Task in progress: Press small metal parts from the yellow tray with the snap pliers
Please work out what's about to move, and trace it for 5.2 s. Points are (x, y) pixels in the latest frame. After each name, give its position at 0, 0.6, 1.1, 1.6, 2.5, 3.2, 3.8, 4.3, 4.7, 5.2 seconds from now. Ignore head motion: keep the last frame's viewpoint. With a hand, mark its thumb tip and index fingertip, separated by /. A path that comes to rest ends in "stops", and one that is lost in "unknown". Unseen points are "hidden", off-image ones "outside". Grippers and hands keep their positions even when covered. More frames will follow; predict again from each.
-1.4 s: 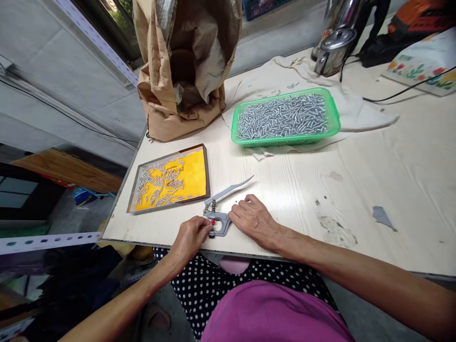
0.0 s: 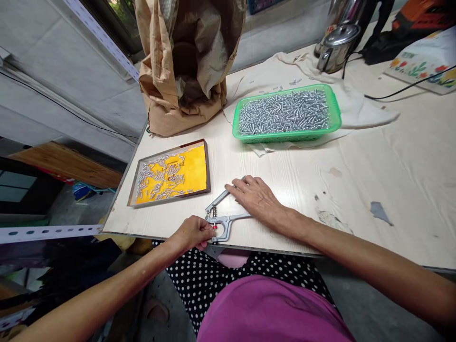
silver snap pliers: (224, 219) (225, 221) (226, 221) (227, 222) (239, 219) (222, 223) (218, 217) stops
left hand: (224, 234)/(210, 240) (226, 234)/(214, 240) (227, 234)/(215, 239) (222, 234)/(216, 241) (242, 225)/(236, 214) (207, 225)/(202, 233) (204, 225)/(209, 224) (217, 146)/(214, 162) (171, 157)/(175, 161) (178, 161)/(180, 164)
right hand: (237, 195)/(228, 190) (233, 187)/(233, 191) (239, 231)/(228, 193) (243, 227)/(240, 203) (244, 222)/(246, 213) (237, 232)/(235, 221) (228, 221)/(232, 219) (231, 216)/(232, 217) (234, 215)/(232, 220) (231, 217)/(230, 220)

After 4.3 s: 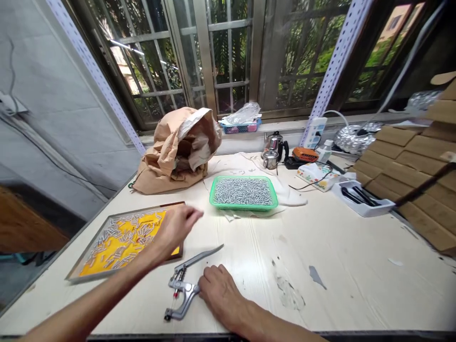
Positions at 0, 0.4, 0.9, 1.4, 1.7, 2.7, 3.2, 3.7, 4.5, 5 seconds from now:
silver snap pliers: (188, 287) (188, 290) (186, 288) (187, 289) (185, 293) (187, 296) (189, 293) (186, 295) (185, 297) (187, 299)
small metal pin: hidden hidden hidden (163, 281) (163, 308) (172, 313) (174, 306) (173, 312) stops
left hand: (200, 212)/(196, 224) (155, 216)/(156, 220) (157, 219)/(158, 222) (163, 279)/(162, 279) (167, 304)/(163, 308) (173, 319)/(167, 323) (168, 315)/(169, 320) (173, 314)/(173, 318) (170, 317)/(168, 324) (170, 317)/(167, 326)
right hand: (202, 288)/(203, 290) (205, 287)/(202, 293) (201, 290)/(200, 293) (199, 290)/(202, 296) (199, 290)/(201, 294) (198, 294)/(202, 295) (198, 293)/(202, 294) (197, 296)/(202, 298) (192, 303)/(194, 295) (198, 301)/(195, 297)

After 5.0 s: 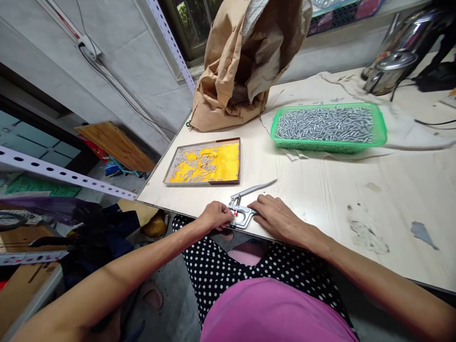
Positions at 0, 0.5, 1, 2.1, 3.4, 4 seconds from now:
right hand: (255, 214)/(252, 212) (258, 214)/(256, 216) (261, 197)/(260, 191) (272, 187)/(270, 192) (270, 188)/(272, 189) (263, 219)/(262, 185)

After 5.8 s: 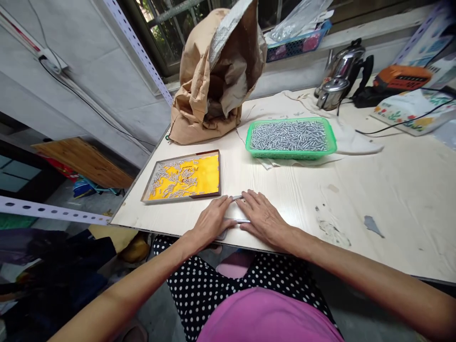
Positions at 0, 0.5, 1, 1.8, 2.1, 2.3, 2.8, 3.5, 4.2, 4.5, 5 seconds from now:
silver snap pliers: (232, 215) (223, 220) stops
small metal pin: hidden hidden hidden hidden hidden (192, 196) (189, 211) (207, 226) (213, 228) stops
left hand: (234, 217)/(233, 201) (214, 229)/(211, 233) (218, 138)/(214, 125) (190, 182)/(191, 184) (184, 183)/(188, 180) (187, 200)/(192, 198) (187, 212)/(188, 214) (210, 224)/(206, 227) (219, 227)/(213, 232) (219, 231)/(212, 234) (219, 232)/(214, 235)
right hand: (242, 223)/(237, 202) (235, 219)/(236, 220) (235, 216)/(236, 217) (237, 214)/(235, 218) (237, 214)/(235, 218) (236, 214)/(235, 218) (235, 216)/(235, 218) (235, 216)/(237, 220) (236, 214)/(237, 219) (236, 216)/(237, 220) (237, 208)/(235, 207)

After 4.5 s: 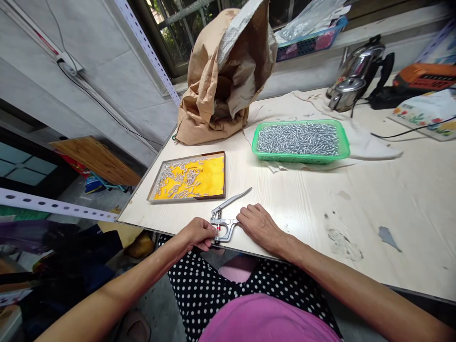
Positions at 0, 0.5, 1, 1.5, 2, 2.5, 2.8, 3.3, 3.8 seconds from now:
silver snap pliers: (228, 222) (229, 222) (228, 223) (232, 224) (232, 225) (231, 225) (237, 225) (246, 224) (227, 227)
left hand: (223, 234)/(216, 237) (223, 235)/(218, 238) (223, 235)/(218, 237) (224, 236)/(219, 239) (224, 236)/(221, 239) (217, 225)/(216, 229) (237, 235)/(239, 211) (243, 230)/(241, 221) (220, 218)/(218, 214)
right hand: (241, 220)/(242, 224) (241, 212)/(240, 211) (240, 191)/(239, 194) (246, 230)/(238, 200) (244, 233)/(244, 204) (244, 229)/(245, 210) (244, 230)/(244, 212) (249, 229)/(250, 224) (246, 235)/(240, 213)

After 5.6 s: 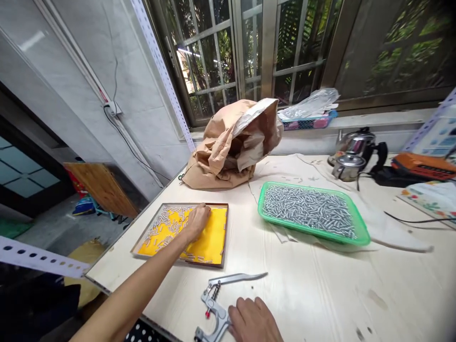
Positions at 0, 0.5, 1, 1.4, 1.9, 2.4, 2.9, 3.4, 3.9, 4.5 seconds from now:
silver snap pliers: (219, 313) (219, 310) (222, 309) (221, 312) (221, 317) (223, 315) (225, 319) (230, 318) (242, 309) (218, 316)
small metal pin: hidden (208, 217) (203, 316) (207, 325) (207, 330) (208, 332) (208, 333) hidden hidden hidden
left hand: (209, 213)/(210, 214) (205, 218)/(207, 220) (205, 318)/(202, 316) (210, 325)/(205, 330) (212, 333)/(202, 341) (210, 335)/outside (212, 335)/(204, 341) (230, 336)/(234, 303) (241, 320)/(238, 303) (208, 317)/(199, 322)
right hand: (229, 320)/(232, 316) (235, 318)/(233, 320) (238, 316)/(234, 314) (232, 320)/(236, 319) (232, 325)/(232, 286) (244, 268)/(242, 272) (245, 341)/(238, 280) (245, 327)/(232, 287) (245, 321)/(249, 310) (248, 296)/(247, 284)

